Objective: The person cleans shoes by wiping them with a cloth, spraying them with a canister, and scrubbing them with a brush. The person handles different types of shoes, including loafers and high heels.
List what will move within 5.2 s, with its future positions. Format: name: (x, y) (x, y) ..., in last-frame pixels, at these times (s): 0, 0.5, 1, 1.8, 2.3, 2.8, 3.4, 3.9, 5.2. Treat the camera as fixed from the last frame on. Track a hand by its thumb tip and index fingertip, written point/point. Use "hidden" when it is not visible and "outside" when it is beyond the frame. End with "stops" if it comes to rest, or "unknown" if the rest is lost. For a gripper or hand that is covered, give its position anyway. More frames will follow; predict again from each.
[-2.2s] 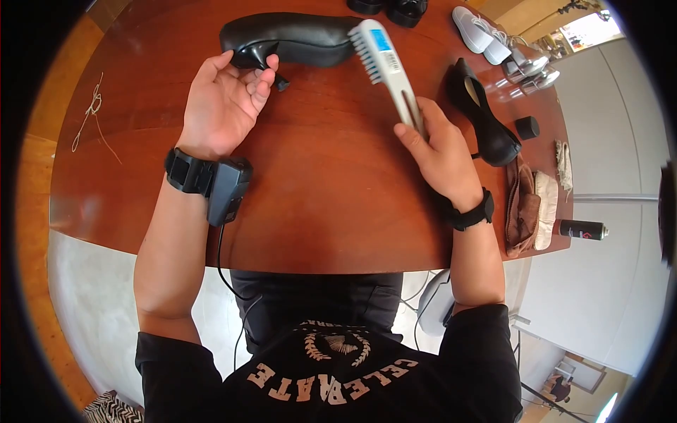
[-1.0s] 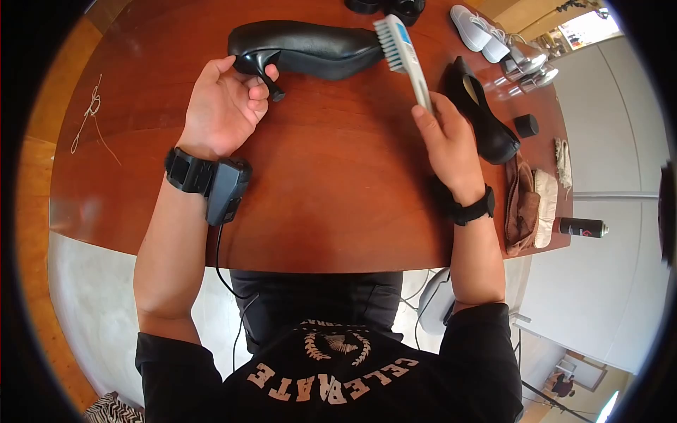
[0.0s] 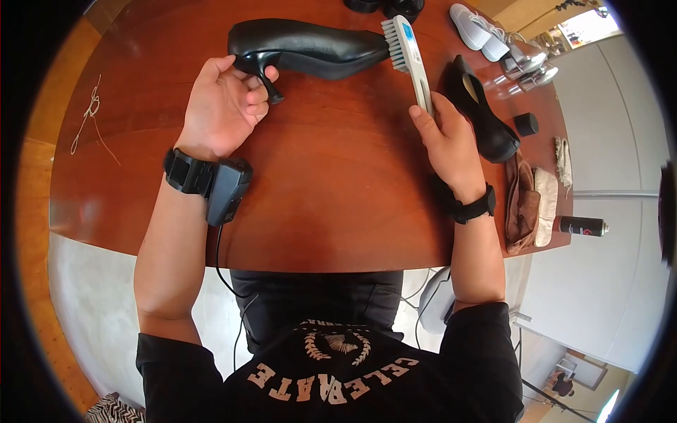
white scrub brush with blue label: (413, 63) (408, 67) (379, 73) (356, 88) (416, 65) (393, 66) (411, 64) (413, 67) (370, 82)
right hand: (411, 107)/(421, 112) (402, 115)/(419, 107) (390, 133)/(403, 102) (385, 140)/(393, 106) (416, 107)/(422, 109) (397, 122)/(411, 104) (407, 115)/(419, 108) (406, 116)/(422, 115) (386, 139)/(397, 105)

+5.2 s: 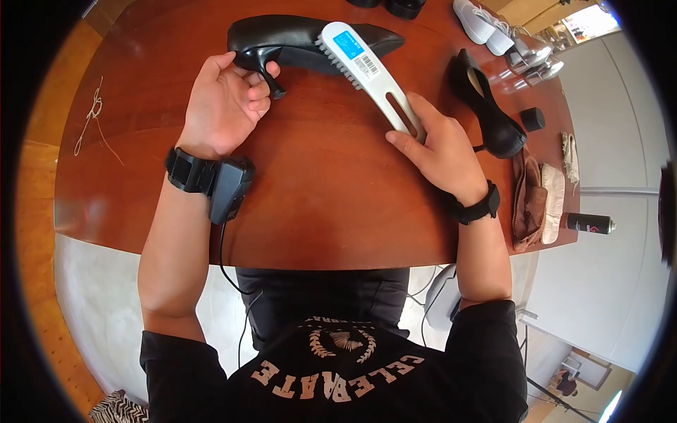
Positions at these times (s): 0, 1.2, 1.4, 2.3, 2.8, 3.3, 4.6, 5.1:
black high-heeled shoe: (305, 41) (339, 42) (324, 34) (324, 57) (295, 47) (294, 63) (338, 106) (342, 109)
white scrub brush with blue label: (373, 77) (361, 78) (358, 81) (351, 118) (347, 116) (368, 67) (408, 70) (425, 64)
left hand: (231, 53)/(259, 53) (247, 39)/(308, 53) (250, 40)/(297, 47) (262, 47)/(319, 60) (277, 56)/(322, 65) (302, 70)/(313, 85) (323, 196)/(286, 138) (322, 201)/(286, 141)
right hand: (391, 134)/(401, 100) (393, 141)/(393, 92) (392, 143)/(392, 95) (396, 146)/(414, 131) (390, 153)/(408, 139) (408, 133)/(407, 94) (428, 110)/(432, 77) (434, 97)/(441, 75)

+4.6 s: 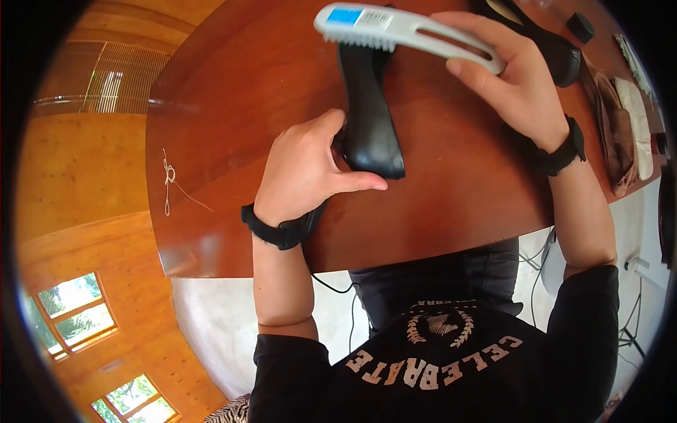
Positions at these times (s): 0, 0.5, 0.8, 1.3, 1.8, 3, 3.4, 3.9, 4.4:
black high-heeled shoe: (366, 97) (372, 99) (370, 100) (370, 115) (368, 100) (302, 74) (302, 73) (296, 71) (295, 72)
white scrub brush with blue label: (407, 32) (423, 16) (417, 18) (391, 88) (429, 20) (413, 37) (413, 37) (421, 36) (413, 38)
left hand: (386, 190)/(334, 147) (386, 195)/(334, 149) (387, 195)/(334, 149) (387, 192)/(335, 147) (373, 188)/(348, 133) (197, 98)/(259, 83) (199, 99)/(257, 84) (191, 103)/(250, 82) (195, 99)/(250, 82)
right hand: (451, 63)/(436, 25) (451, 46)/(450, 17) (449, 47)/(446, 18) (448, 103)/(423, 59) (451, 46)/(457, 26) (447, 65)/(441, 40) (445, 72)/(438, 33) (449, 69)/(445, 43) (446, 72)/(441, 44)

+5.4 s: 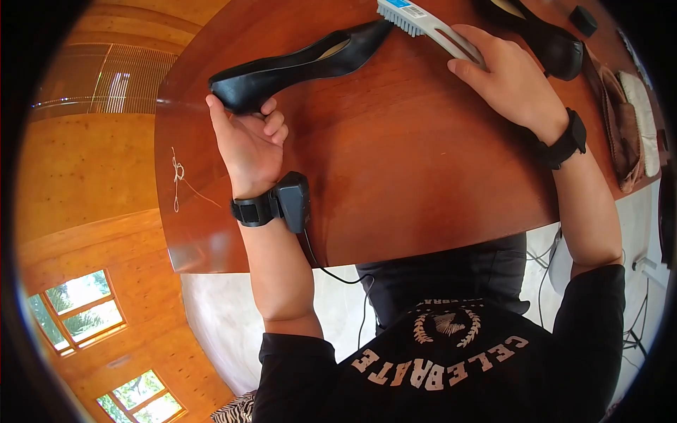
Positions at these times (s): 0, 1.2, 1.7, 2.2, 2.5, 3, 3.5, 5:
black high-heeled shoe: (299, 67) (302, 70) (314, 89) (314, 94) (314, 98) (313, 77) (305, 63) (308, 50)
white scrub brush with blue label: (432, 25) (427, 27) (399, 19) (383, 28) (381, 31) (421, 22) stops
left hand: (205, 96)/(253, 81) (193, 109)/(256, 82) (228, 135)/(270, 74) (252, 130)/(274, 72) (258, 131)/(277, 73) (215, 107)/(265, 75) (221, 84)/(271, 77) (244, 81)/(294, 68)
right hand: (454, 64)/(452, 36) (452, 57)/(451, 40) (449, 49)/(434, 37) (448, 59)/(426, 31) (450, 68)/(421, 34) (451, 48)/(447, 30) (450, 59)/(450, 31) (444, 73)/(449, 46)

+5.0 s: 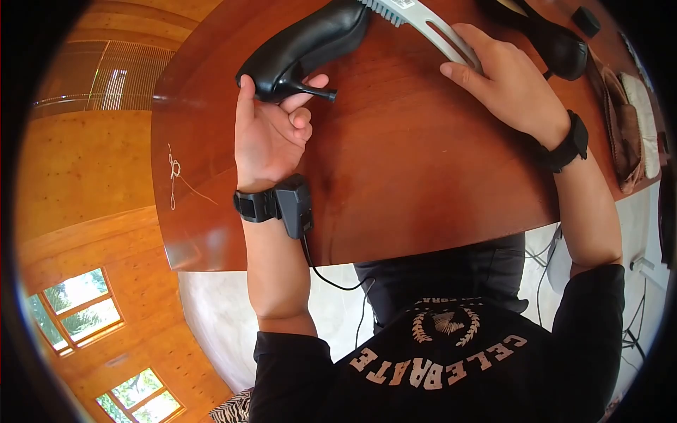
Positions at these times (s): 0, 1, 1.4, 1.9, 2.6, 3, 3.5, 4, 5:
black high-heeled shoe: (305, 45) (307, 23) (324, 31) (332, 35) (286, 45) (306, 62) (333, 65) (340, 85) (311, 61)
white scrub brush with blue label: (421, 18) (362, 55) (358, 64) (359, 63) (354, 83) (363, 33) (397, 28) (401, 17) (430, 18)
left hand: (239, 77)/(291, 63) (284, 87)/(300, 71) (279, 97)/(298, 80) (230, 83)/(308, 61) (256, 84)/(281, 68) (282, 76)/(280, 53) (321, 87)/(310, 71) (298, 88)/(319, 76) (219, 83)/(274, 69)
right hand: (445, 69)/(450, 42) (430, 103)/(422, 62) (433, 106)/(418, 60) (434, 109)/(418, 62) (434, 112)/(410, 66) (440, 79)/(419, 31) (443, 64)/(429, 24) (442, 57)/(431, 20) (450, 49)/(455, 26)

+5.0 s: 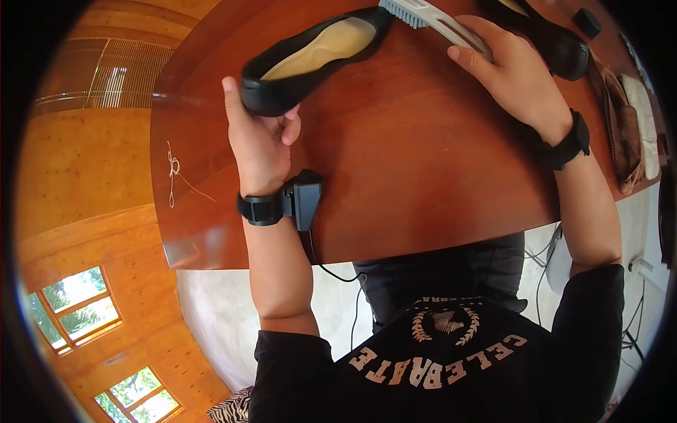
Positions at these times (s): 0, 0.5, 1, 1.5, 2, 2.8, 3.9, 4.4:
black high-heeled shoe: (314, 58) (305, 58) (303, 54) (299, 51) (292, 51) (297, 50) stops
white scrub brush with blue label: (434, 18) (426, 18) (431, 17) (424, 18) (408, 24) (389, 39) (402, 26) (400, 28)
left hand: (222, 79)/(277, 66) (223, 81)/(275, 70) (238, 79)/(300, 72) (238, 80)/(299, 70) (220, 90)/(282, 75) (231, 87)/(286, 69) (229, 84)/(290, 63) (229, 83)/(294, 60)
right hand: (453, 49)/(458, 26) (449, 57)/(449, 26) (449, 62)/(449, 21) (448, 70)/(450, 29) (444, 75)/(440, 31) (444, 86)/(436, 43) (443, 84)/(446, 54) (444, 86)/(444, 52)

